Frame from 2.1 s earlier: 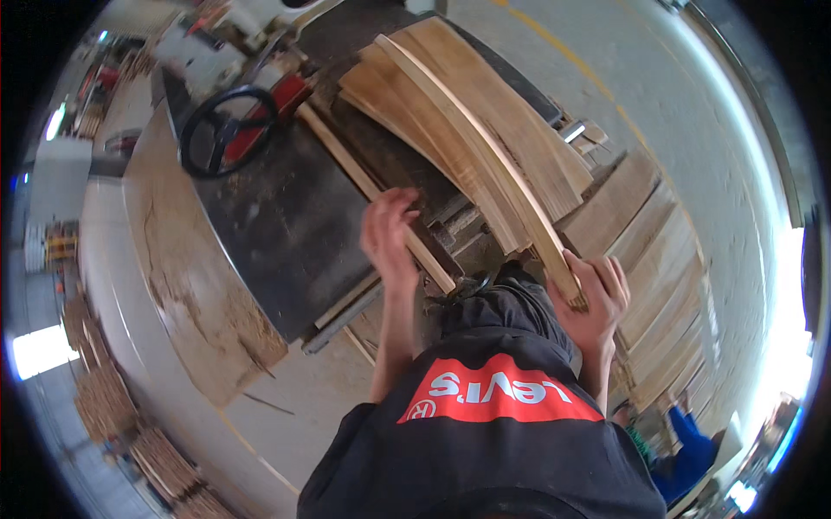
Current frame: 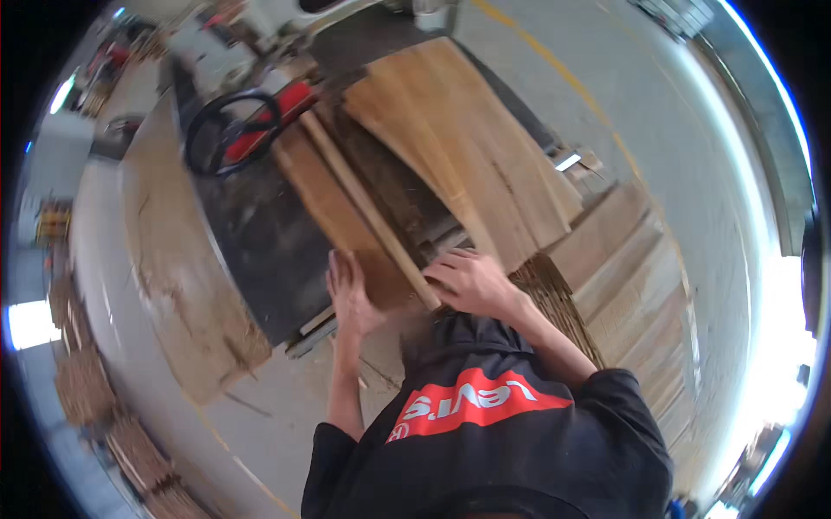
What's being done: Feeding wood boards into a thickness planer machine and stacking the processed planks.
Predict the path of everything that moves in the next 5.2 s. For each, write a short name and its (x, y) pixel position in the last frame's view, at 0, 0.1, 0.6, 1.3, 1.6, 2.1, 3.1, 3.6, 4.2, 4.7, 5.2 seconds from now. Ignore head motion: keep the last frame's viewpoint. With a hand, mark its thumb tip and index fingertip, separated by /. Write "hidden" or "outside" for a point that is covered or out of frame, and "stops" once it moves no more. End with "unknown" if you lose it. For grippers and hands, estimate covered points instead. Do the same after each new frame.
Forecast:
brown wooden board: (340, 218) (335, 194) (319, 177) (299, 155) (289, 143) hidden hidden hidden hidden hidden hidden
wooden board with dark center crack: (461, 143) (461, 143) (461, 143) (461, 143) (461, 143) (461, 143) (449, 182) (355, 256) (320, 312) (336, 290) (342, 248)
left hand: (397, 308)/(350, 255) (376, 289)/(342, 245) (335, 203)/(298, 176) (317, 192)/(287, 179) (332, 219)/(310, 208) (345, 232)/(326, 225) (455, 265)/(431, 240) (374, 339)/(367, 318) (354, 340)/(375, 320) (354, 329)/(384, 305) (415, 352)/(341, 311)
right hand: (430, 290)/(425, 272) (411, 303)/(405, 266) (390, 291)/(388, 240) (388, 294)/(386, 238) (420, 289)/(416, 250) (504, 191)/(527, 157) (509, 215)/(512, 177) (406, 307)/(388, 254) (393, 378)/(355, 346) (388, 335)/(377, 308) (381, 265)/(388, 256)

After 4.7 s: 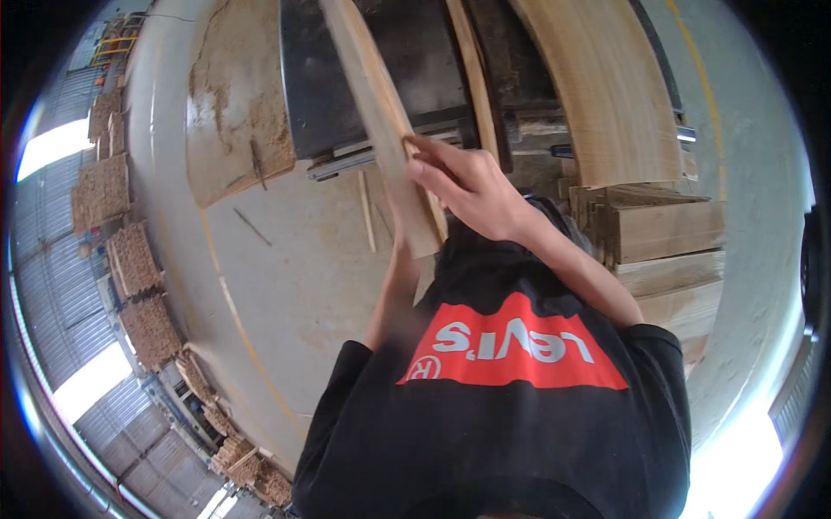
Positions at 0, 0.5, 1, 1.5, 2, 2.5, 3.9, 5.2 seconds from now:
wooden board with dark center crack: (383, 117) (410, 83) (399, 59) (399, 45) (391, 17) outside hidden hidden
wide pale board with split end: (608, 78) (608, 78) (608, 78) (608, 78) (608, 78) (608, 78) (574, 64) (336, 162)
left hand: (384, 166)/(429, 155) (437, 222)/(378, 144) (423, 181)/(378, 128) (415, 135)/(369, 84) (408, 86)/(361, 41) (392, 51)/(346, 45) (520, 55)/(492, 29) (385, 149)/(395, 139)
right hand: (417, 173)/(420, 143) (446, 110)/(457, 110) (417, 138)/(423, 97) (453, 167)/(443, 149) (455, 166)/(451, 156) (470, 163)/(472, 150) (663, 146)/(652, 127) (393, 267)/(362, 217)

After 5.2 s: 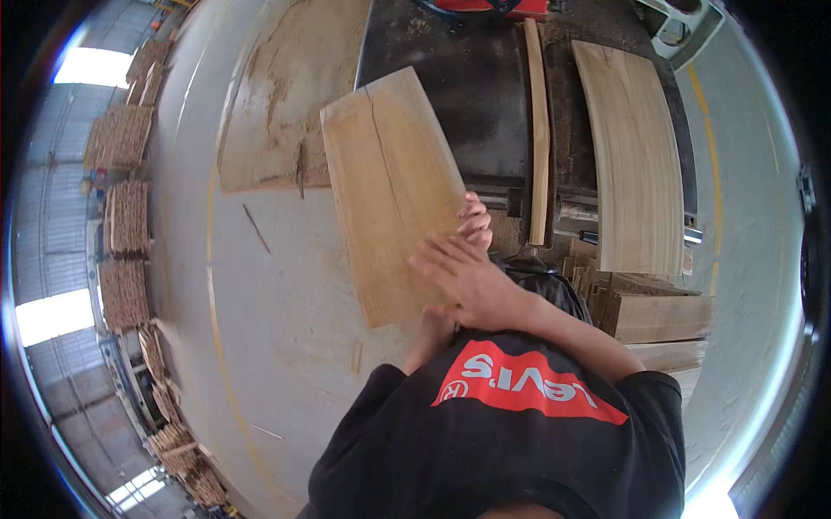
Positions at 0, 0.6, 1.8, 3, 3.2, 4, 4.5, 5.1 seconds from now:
wide pale board with split end: (393, 195) (409, 180) (445, 120) (464, 70) (467, 54) outside stops
left hand: (445, 197)/(461, 192) (423, 207)/(467, 207) (429, 262)/(406, 169) (457, 171)/(431, 103) (457, 149)/(432, 84) (468, 97)/(414, 44) (465, 81)/(413, 49) (468, 88)/(428, 56)
right hand: (435, 310)/(420, 256) (477, 313)/(476, 250) (494, 221)/(495, 214) (525, 194)/(559, 167) (527, 195)/(559, 165) (526, 194)/(562, 163) stops

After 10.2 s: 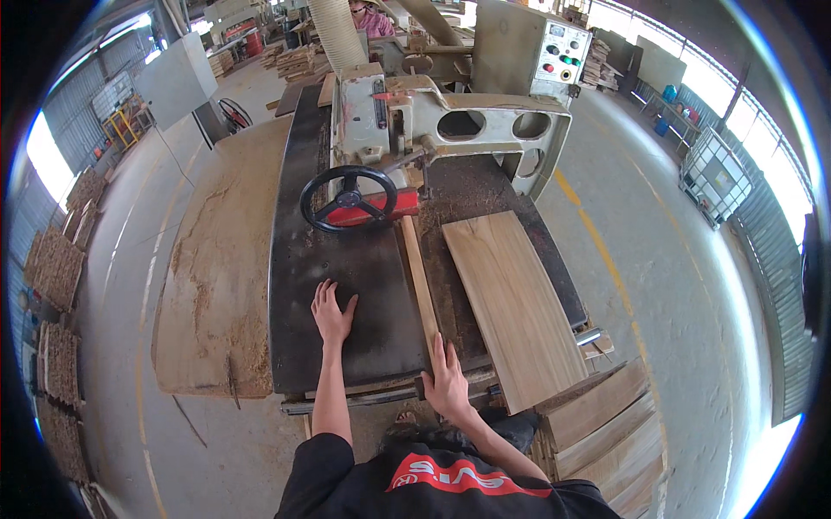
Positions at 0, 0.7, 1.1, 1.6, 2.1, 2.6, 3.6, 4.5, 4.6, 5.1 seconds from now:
wooden board with dark center crack: hidden hidden (297, 104) (297, 104) (297, 104) (265, 209) (307, 316) (350, 343) stops
wide pale board with split end: (334, 114) (334, 114) (334, 114) (334, 114) (334, 114) (334, 114) (334, 114) (334, 114) (242, 202) (243, 207)
left hand: (354, 297)/(335, 283) (354, 297)/(335, 283) (355, 296)/(335, 283) (355, 295)/(335, 282) (341, 290)/(321, 280) (336, 256)/(297, 242) (365, 337)/(309, 327) (293, 266)/(272, 254) (293, 252)/(268, 236) (290, 275)/(269, 261)

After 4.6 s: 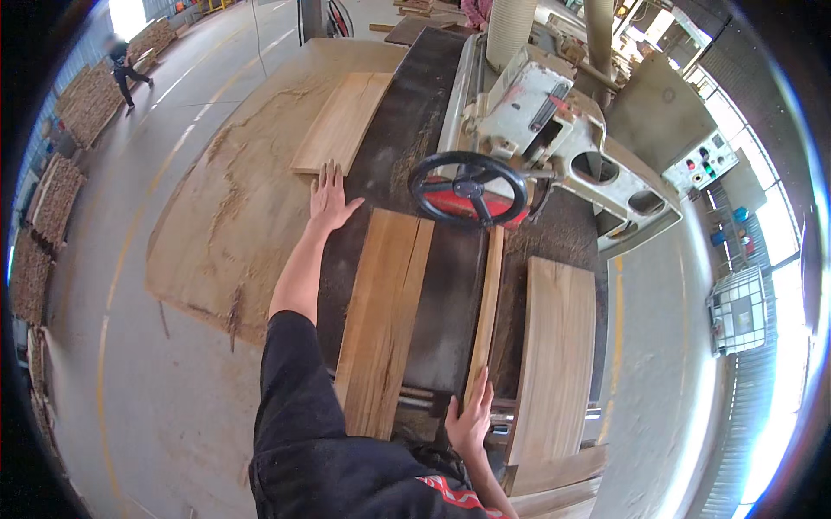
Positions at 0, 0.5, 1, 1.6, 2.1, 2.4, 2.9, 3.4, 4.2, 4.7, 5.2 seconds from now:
wooden board with dark center crack: (384, 318) (384, 318) (384, 318) (384, 318) (384, 318) (384, 318) (375, 308) (356, 341) (371, 319) (397, 303) (413, 278)
wide pale board with split end: (341, 123) (334, 133) (301, 226) (281, 236) stops
long narrow wooden strip: (487, 311) (487, 311) (487, 311) (487, 311) (487, 311) (485, 315) (483, 341) (465, 354) (435, 356) (446, 309) (455, 310)
left hand: (359, 197)/(338, 166) (345, 220)/(328, 194) (310, 298)/(300, 299) outside outside (530, 458)/(539, 440) (393, 376)/(339, 330) (317, 387)/(343, 372) (361, 436)/(344, 368) (403, 429)/(383, 370) (410, 370)/(400, 302)
right hand: (456, 399)/(489, 370) (454, 404)/(489, 373) (451, 398)/(487, 370) (471, 402)/(495, 378) (452, 383)/(486, 356) (458, 385)/(489, 360) (473, 393)/(499, 364) (438, 411)/(476, 372) (420, 419)/(454, 378) (412, 387)/(426, 359) (407, 387)/(428, 358)

